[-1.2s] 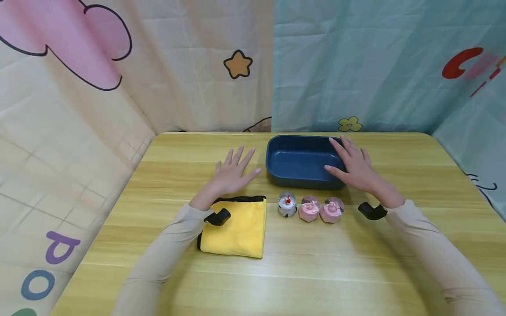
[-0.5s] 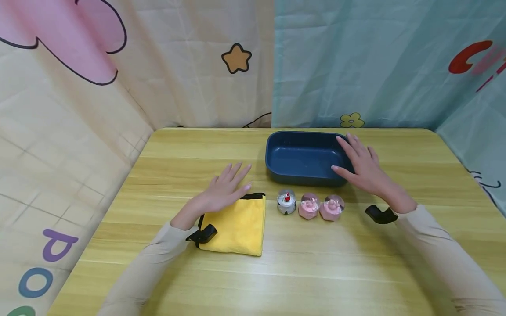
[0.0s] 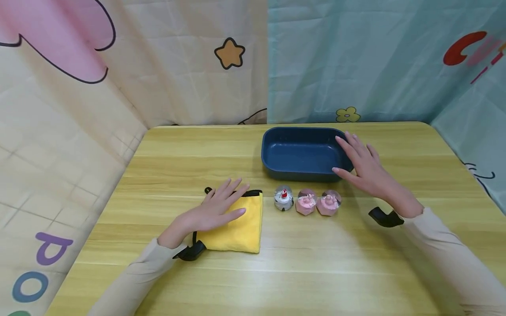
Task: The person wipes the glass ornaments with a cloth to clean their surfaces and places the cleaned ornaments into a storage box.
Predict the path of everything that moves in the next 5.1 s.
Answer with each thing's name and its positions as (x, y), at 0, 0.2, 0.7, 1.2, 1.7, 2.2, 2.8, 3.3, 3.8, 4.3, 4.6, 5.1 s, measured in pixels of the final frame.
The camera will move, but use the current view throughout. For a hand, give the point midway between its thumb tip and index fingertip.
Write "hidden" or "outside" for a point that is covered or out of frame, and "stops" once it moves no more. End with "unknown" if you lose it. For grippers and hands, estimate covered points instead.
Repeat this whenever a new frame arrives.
yellow cloth with black trim: (232, 223) (232, 223) (232, 223) (232, 223) (232, 223) (232, 224) (235, 223) (238, 218) (246, 213) (255, 207) (261, 207) (262, 195)
glass globe ornament with pink base: (329, 203) (329, 203) (329, 203) (329, 203) (329, 203) (329, 203) (329, 207) (324, 208) (308, 211) (284, 208) (278, 207) (278, 204)
right hand: (334, 154) (336, 156) (355, 172) (344, 202) (333, 202) (326, 202) (326, 206) (320, 207) (299, 213) (278, 211) (271, 207) (270, 201)

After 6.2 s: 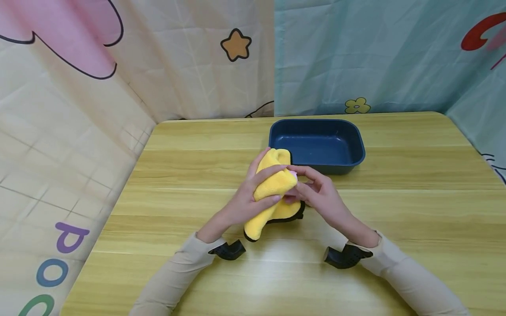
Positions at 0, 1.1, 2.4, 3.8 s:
glass globe ornament with pink base: (290, 182) (287, 186) (283, 192) (288, 185)
left hand: (284, 184) (277, 175) (272, 172) (282, 184)
right hand: (287, 178) (286, 186) (281, 202) (287, 185)

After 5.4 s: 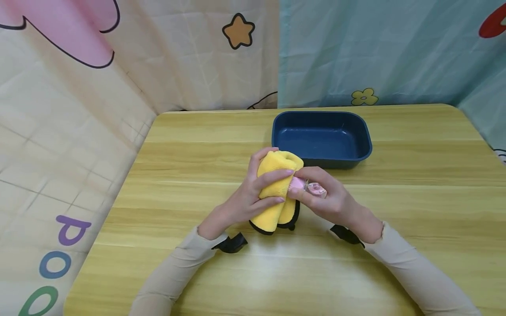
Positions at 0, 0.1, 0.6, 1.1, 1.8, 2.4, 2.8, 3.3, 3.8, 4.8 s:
right hand: (290, 191) (291, 190) (292, 195) (290, 193) (292, 184) (294, 182) (292, 184) (291, 190) (289, 197) (292, 195)

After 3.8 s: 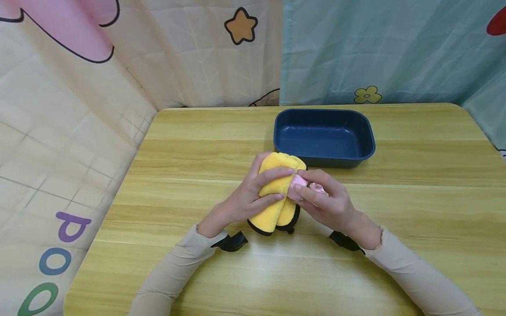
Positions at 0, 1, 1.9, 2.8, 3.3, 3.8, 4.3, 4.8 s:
right hand: (292, 197) (295, 195) (297, 182) (298, 180) (296, 183) (296, 189) (290, 193) (292, 192)

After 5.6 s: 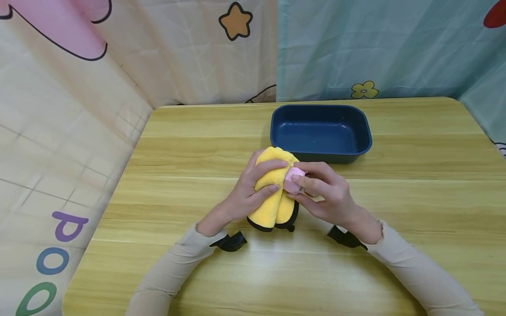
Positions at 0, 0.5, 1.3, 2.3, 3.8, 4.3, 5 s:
right hand: (290, 190) (293, 184) (295, 181) (294, 188) (295, 189) (296, 187) (297, 180)

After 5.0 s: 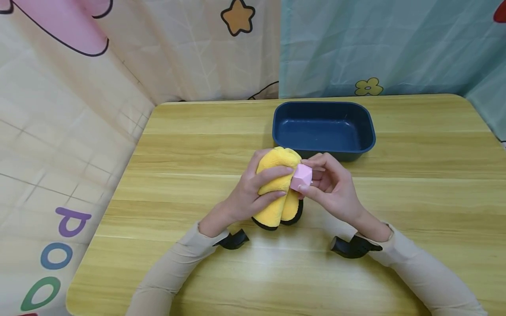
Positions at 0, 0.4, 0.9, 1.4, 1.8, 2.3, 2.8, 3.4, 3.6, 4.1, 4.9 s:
right hand: (299, 178) (298, 179) (296, 185) (298, 194) (294, 195) (294, 193) (296, 190) (298, 183) (298, 180) (297, 180) (294, 191)

